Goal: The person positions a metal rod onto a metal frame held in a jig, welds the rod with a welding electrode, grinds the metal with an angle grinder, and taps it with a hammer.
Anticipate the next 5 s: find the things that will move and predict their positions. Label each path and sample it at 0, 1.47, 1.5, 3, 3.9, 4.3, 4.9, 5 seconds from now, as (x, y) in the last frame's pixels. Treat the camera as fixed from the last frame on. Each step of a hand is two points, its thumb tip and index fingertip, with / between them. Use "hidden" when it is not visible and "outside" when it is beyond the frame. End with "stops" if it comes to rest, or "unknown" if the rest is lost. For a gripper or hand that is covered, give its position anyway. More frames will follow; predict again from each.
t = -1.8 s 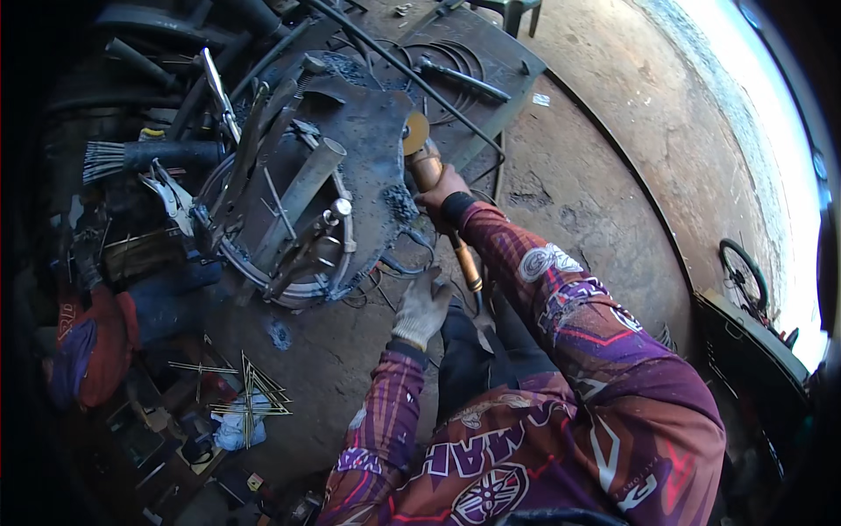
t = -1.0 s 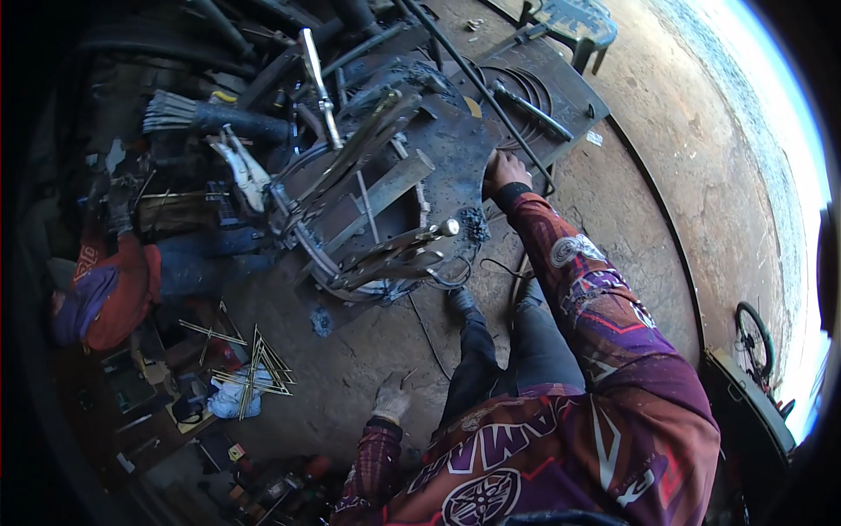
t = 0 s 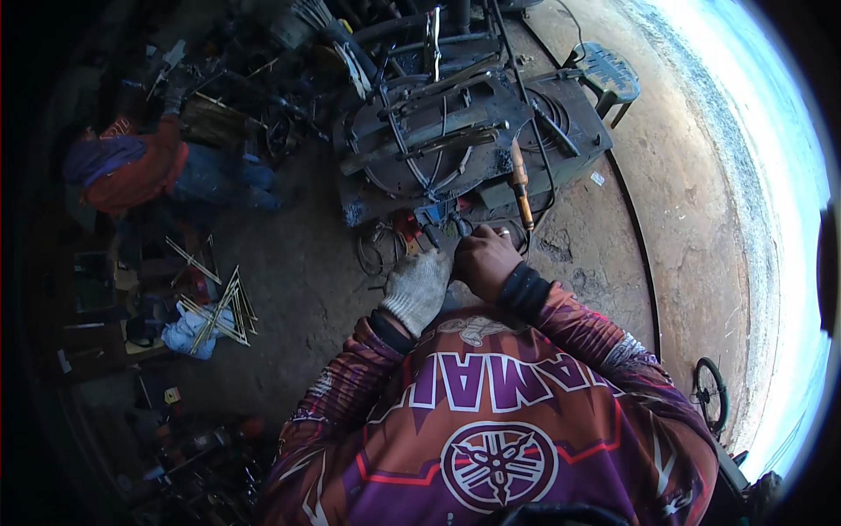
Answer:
thin curved metal rod: (405, 280) (368, 195) (370, 195) (380, 206) (375, 192) stops
left hand: (445, 274)/(441, 259) (350, 180)/(365, 180) (350, 180)/(365, 179) (359, 182)/(373, 191) (363, 175)/(376, 189) stops
right hand: (461, 277)/(459, 270) (400, 228)/(403, 227) (400, 225)/(401, 223) (418, 225)/(410, 213) (424, 232)/(419, 221) stops

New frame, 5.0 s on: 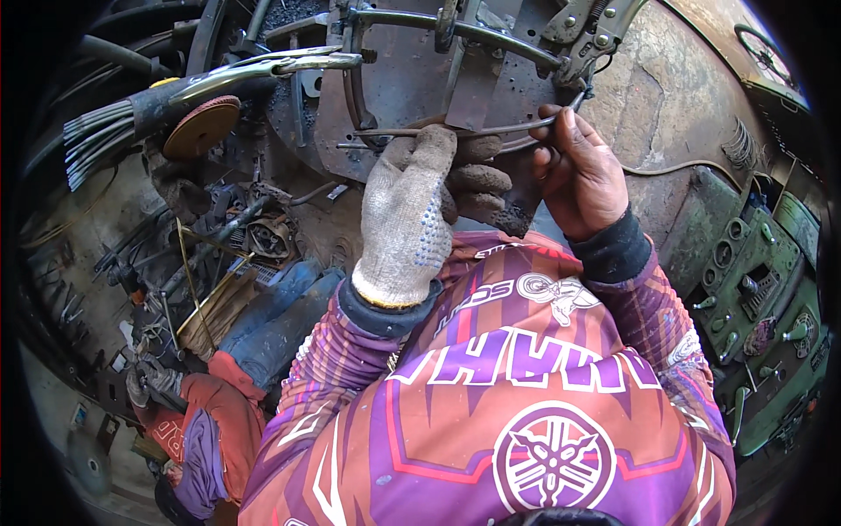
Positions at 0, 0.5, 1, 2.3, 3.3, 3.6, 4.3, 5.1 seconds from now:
thin curved metal rod: (478, 131) (488, 128) (484, 127) (503, 114) (491, 112) (484, 111) (499, 120) (493, 122)
left hand: (435, 127)/(472, 128) (441, 124)/(475, 126) (427, 131)/(456, 123) (427, 141)/(455, 113) (393, 139)/(420, 113) (394, 136)/(412, 112) (402, 135)/(434, 112) (378, 140)/(417, 118)
right hand: (573, 113)/(543, 111) (569, 109)/(536, 108) (549, 108)/(516, 108) (546, 105)/(498, 103) (539, 109)/(506, 119) (535, 107)/(501, 115) (544, 115)/(506, 116) (547, 115)/(512, 110)

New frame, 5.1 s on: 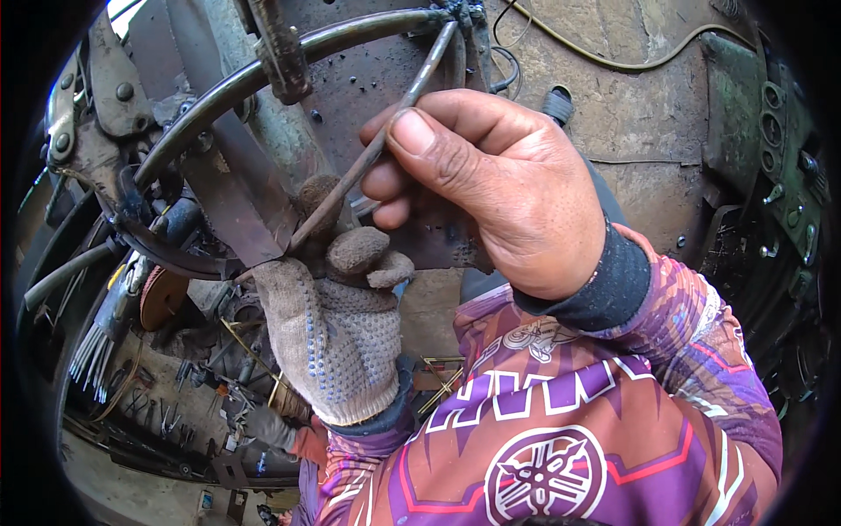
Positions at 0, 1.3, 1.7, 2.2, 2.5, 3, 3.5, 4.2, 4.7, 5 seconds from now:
right hand: (399, 120)/(361, 139) (380, 124)/(361, 162) (390, 122)/(365, 160) (400, 113)/(359, 133) (398, 113)/(356, 134) (399, 112)/(363, 143) (398, 106)/(357, 133) (397, 107)/(358, 130) (394, 107)/(354, 134) (401, 113)/(364, 149)

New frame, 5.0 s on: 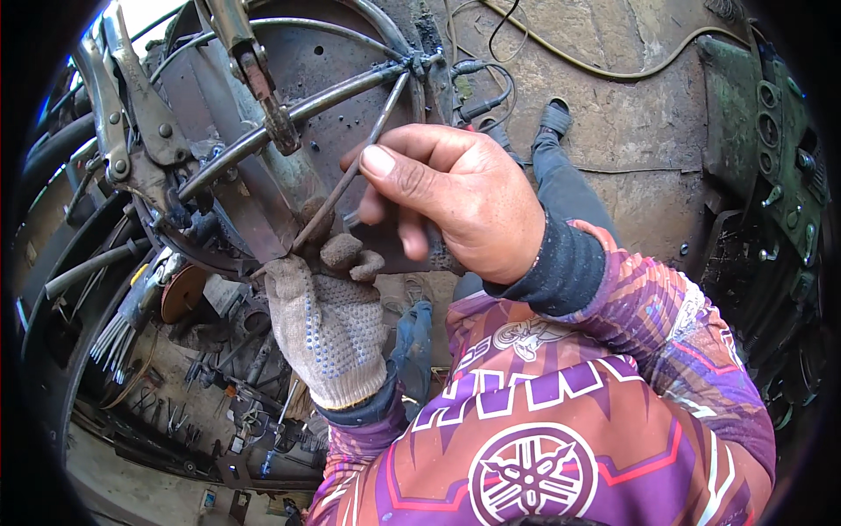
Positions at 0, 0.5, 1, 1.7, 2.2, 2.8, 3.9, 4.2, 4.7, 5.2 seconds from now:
thin curved metal rod: (344, 181) (348, 180) (357, 192) (341, 204) (356, 185) (378, 179) (351, 184) (357, 187) (359, 171) (358, 169)
welding electrode holder with cable: hidden hidden hidden hidden hidden hidden hidden hidden (645, 139) (608, 136)
left hand: (272, 266)/(295, 214) (272, 272)/(291, 223) (282, 263)/(298, 210) (292, 251)/(311, 212) (322, 208)/(339, 191) (341, 205)/(346, 192) (314, 215)/(334, 205) (316, 231)/(332, 225) (294, 248)/(322, 205) (291, 256)/(308, 206)
right hand: (371, 151)/(351, 176) (372, 220)/(363, 236) (433, 294)/(442, 302) (437, 321)/(434, 306) unknown

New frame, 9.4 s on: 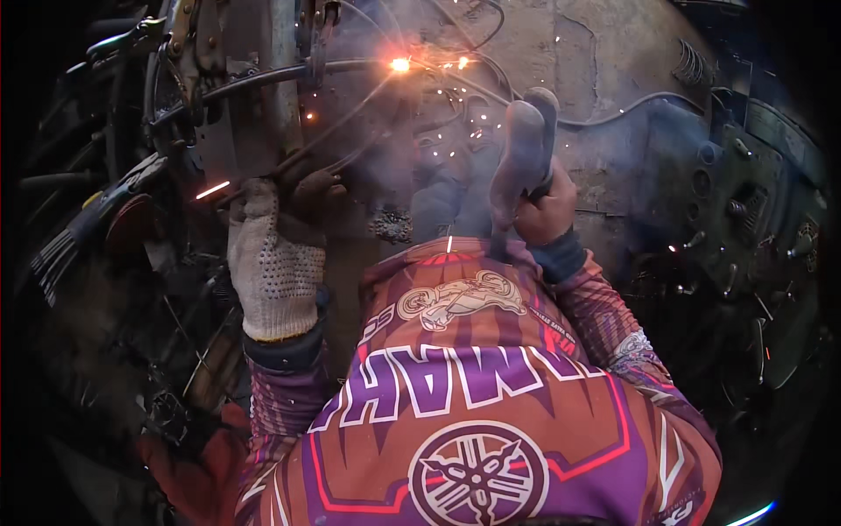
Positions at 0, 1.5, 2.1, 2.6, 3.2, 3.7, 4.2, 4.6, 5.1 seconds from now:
thin curved metal rod: (323, 135) (314, 139) (308, 136) (309, 124) (306, 121) (314, 129) (339, 148) (352, 160) (354, 156)
welding electrode holder with cable: (526, 153) (560, 144) (615, 136) (628, 111) (684, 52) hidden hidden hidden hidden
left hand: (256, 190)/(274, 162) (266, 186)/(274, 166) (272, 156)/(291, 146) (269, 146)/(280, 141) (271, 143)/(281, 135) (286, 149)/(289, 137) (304, 173)/(294, 169) (300, 196)/(303, 187) (289, 194)/(297, 166)
right hand: (507, 189)/(520, 166) (525, 175)/(540, 162) (573, 164)/(585, 159) (611, 147)/(608, 133) (665, 90)/(664, 79) unknown

